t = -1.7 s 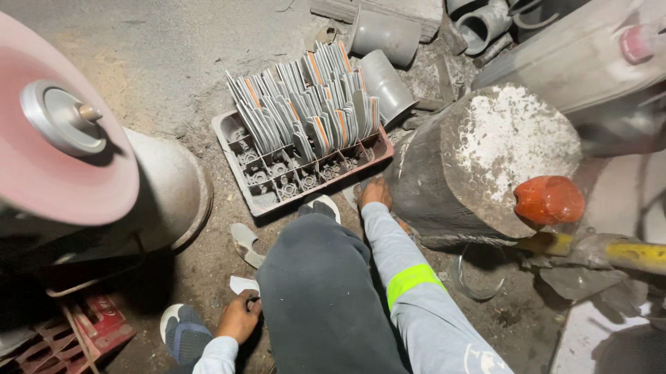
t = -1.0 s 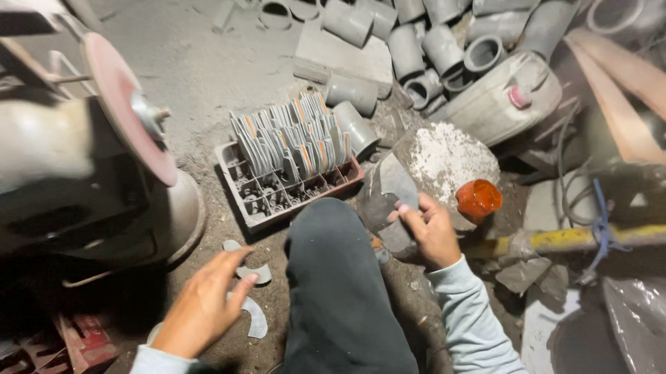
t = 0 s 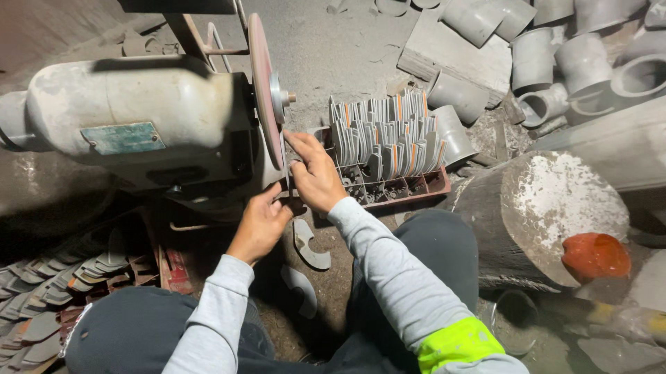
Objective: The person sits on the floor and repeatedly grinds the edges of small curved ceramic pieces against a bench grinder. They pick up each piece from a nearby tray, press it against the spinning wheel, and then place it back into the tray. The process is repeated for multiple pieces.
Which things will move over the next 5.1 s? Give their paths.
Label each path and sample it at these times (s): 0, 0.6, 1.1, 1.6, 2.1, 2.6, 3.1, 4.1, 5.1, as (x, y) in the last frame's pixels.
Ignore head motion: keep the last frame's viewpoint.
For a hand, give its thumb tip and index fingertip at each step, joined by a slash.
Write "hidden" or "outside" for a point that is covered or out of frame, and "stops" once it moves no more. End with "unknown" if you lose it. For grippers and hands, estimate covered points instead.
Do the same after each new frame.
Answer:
mottled gray curved flat piece: (286, 171) (298, 219) (282, 167) (304, 203) (282, 161) (300, 213) (299, 220) (294, 210) (299, 211)
left hand: (295, 207)/(300, 186) (292, 267)/(289, 237) (291, 202)/(287, 180) (296, 255)/(291, 221) (288, 191)/(288, 186) (316, 266)/(312, 245) (315, 249)/(287, 205) (307, 251)/(276, 215) (303, 251)/(292, 222)
right hand: (297, 163)/(286, 133) (320, 211)/(300, 192) (297, 159)/(281, 127) (321, 204)/(301, 182) (298, 153)/(283, 123) (323, 241)/(296, 204) (319, 180)/(316, 166) (333, 205)/(310, 190) (331, 187)/(321, 181)

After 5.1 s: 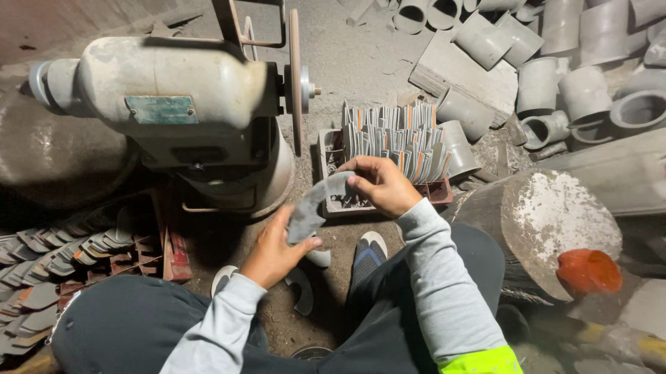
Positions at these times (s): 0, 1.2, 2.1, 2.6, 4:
mottled gray curved flat piece: (313, 202) (326, 196) (302, 180) (319, 186) (305, 164)
left hand: (315, 240)/(305, 212) (310, 239)/(297, 208) (305, 215)/(315, 210) (316, 235)/(301, 204) (318, 203)/(314, 174)
right hand: (346, 180)/(337, 174) (339, 197)/(323, 180) (314, 189)/(304, 151) (322, 215)/(318, 174) (319, 160)/(308, 143)

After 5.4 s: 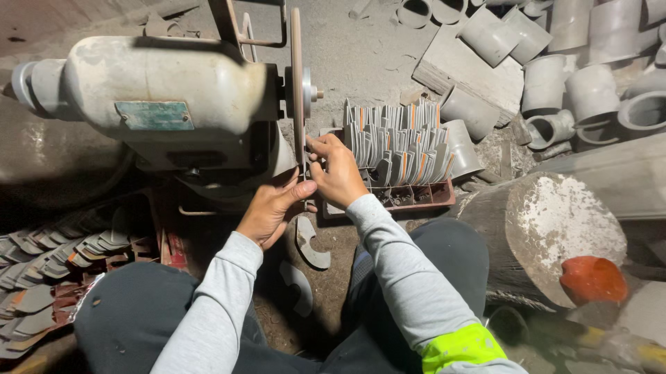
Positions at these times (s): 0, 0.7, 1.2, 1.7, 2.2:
mottled gray curved flat piece: (305, 166) (267, 212) (264, 232) (265, 267) (262, 228)
light gray curved flat piece: (300, 287) (300, 287) (300, 287) (286, 253) (307, 222)
left hand: (309, 187)/(315, 177) (257, 260)/(249, 203) (247, 277)/(242, 219) (244, 270)/(256, 242) (253, 243)/(258, 222)
right hand: (316, 162)/(305, 137) (334, 214)/(331, 204) (295, 282)/(305, 267) (282, 270)/(289, 258) (312, 224)/(309, 226)

